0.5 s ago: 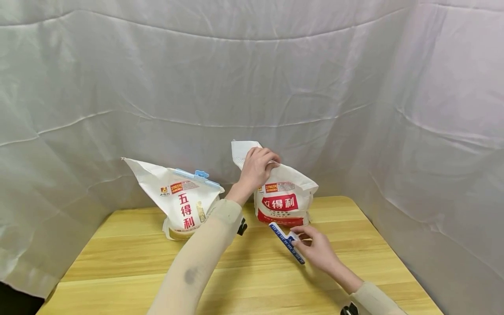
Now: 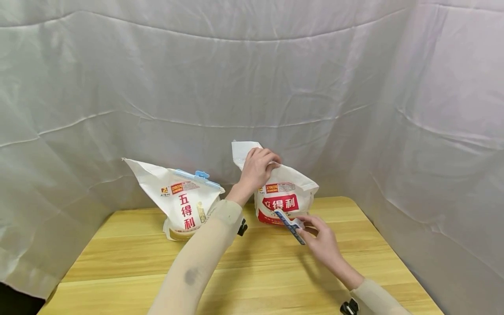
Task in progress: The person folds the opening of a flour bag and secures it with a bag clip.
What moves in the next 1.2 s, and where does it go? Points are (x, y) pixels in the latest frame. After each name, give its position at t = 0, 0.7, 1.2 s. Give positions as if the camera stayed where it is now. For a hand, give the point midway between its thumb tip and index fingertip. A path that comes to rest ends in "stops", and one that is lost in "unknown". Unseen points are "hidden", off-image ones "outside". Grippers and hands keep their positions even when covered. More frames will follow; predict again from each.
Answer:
dark blue and white bag clip: (291, 227) (297, 208) (303, 193)
right hand: (299, 225) (305, 206) (312, 190)

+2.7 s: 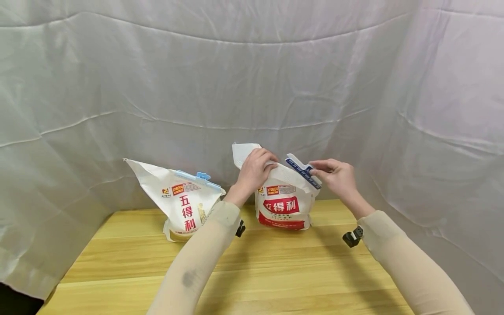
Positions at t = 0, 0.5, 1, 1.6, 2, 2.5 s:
dark blue and white bag clip: (303, 171) (299, 176) (296, 178) stops
right hand: (312, 168) (307, 172) (302, 172) (301, 171) (302, 169) (306, 168)

